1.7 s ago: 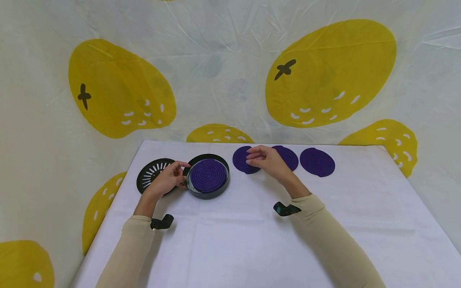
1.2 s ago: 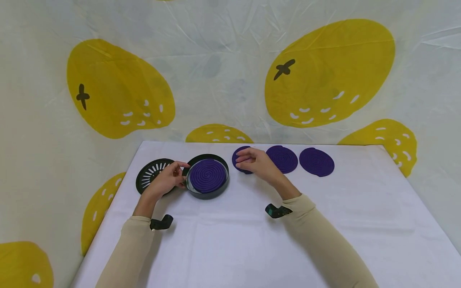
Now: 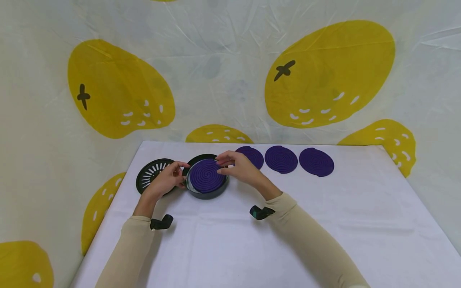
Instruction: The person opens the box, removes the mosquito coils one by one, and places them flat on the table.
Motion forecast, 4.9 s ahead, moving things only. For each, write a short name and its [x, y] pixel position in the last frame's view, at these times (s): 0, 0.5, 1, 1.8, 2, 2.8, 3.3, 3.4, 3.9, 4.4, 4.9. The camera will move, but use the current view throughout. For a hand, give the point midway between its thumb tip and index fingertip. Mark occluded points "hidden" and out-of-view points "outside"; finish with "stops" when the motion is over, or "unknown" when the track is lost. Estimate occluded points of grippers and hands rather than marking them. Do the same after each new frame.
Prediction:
right hand: [221, 166] [214, 167] [208, 170] [208, 171] [208, 172] [213, 167] [215, 170] [214, 172] [213, 175] [216, 174] [220, 171]

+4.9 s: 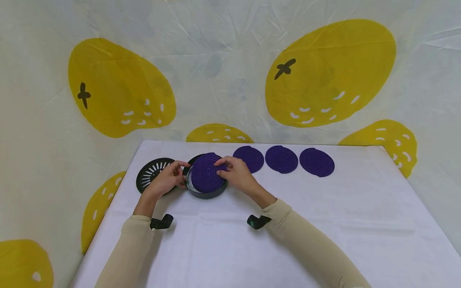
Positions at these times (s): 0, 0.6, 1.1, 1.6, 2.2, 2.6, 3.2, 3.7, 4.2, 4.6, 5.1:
purple mosquito coil: [209, 171] [216, 166] [223, 167] [233, 166] [250, 168] [262, 166] [275, 164] [283, 163] [291, 163] [297, 161] [303, 158]
right hand: [221, 170] [229, 164] [236, 164] [246, 163] [263, 164] [275, 161] [288, 159] [296, 158] [305, 156] [311, 155] [318, 152]

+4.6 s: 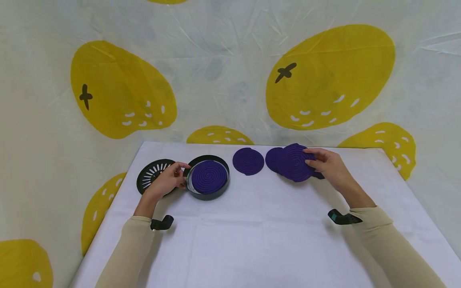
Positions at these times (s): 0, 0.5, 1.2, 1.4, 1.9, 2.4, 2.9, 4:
purple mosquito coil: [297, 163] [303, 160] [311, 158] [316, 158] [324, 159] [334, 158] [344, 159] [355, 164]
right hand: [311, 157] [318, 154] [328, 153] [333, 152] [342, 153] [352, 152] [360, 153] [372, 157]

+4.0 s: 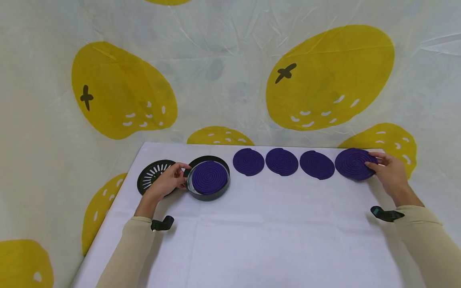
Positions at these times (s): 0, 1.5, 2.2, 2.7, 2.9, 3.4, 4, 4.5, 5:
right hand: [373, 157] [366, 159] [347, 157] [329, 155] [323, 154] [306, 155] [291, 156] [276, 159] [261, 164]

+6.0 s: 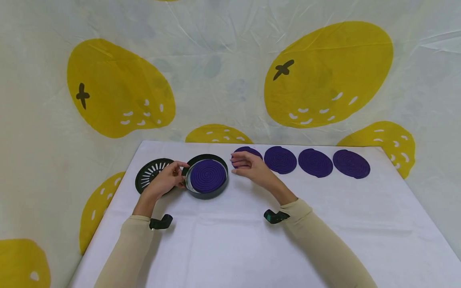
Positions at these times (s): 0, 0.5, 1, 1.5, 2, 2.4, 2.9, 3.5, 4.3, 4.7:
right hand: [236, 164] [226, 167] [219, 169] [215, 170] [215, 170] [214, 169] [211, 168] [213, 161] [215, 172] [216, 171]

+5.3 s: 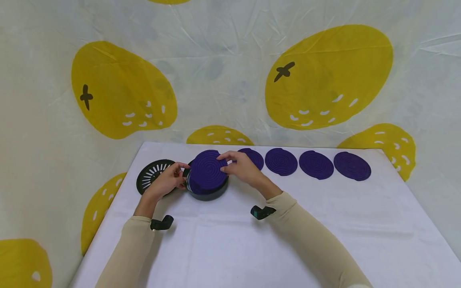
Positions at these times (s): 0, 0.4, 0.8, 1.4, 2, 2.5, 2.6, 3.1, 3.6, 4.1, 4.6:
purple mosquito coil: [208, 170] [215, 168] [223, 168] [232, 171] [237, 175] [241, 178] [242, 179] [246, 186] [249, 191] stops
right hand: [224, 166] [230, 164] [237, 164] [246, 167] [251, 170] [257, 173] [258, 174] [261, 179] [262, 185] stops

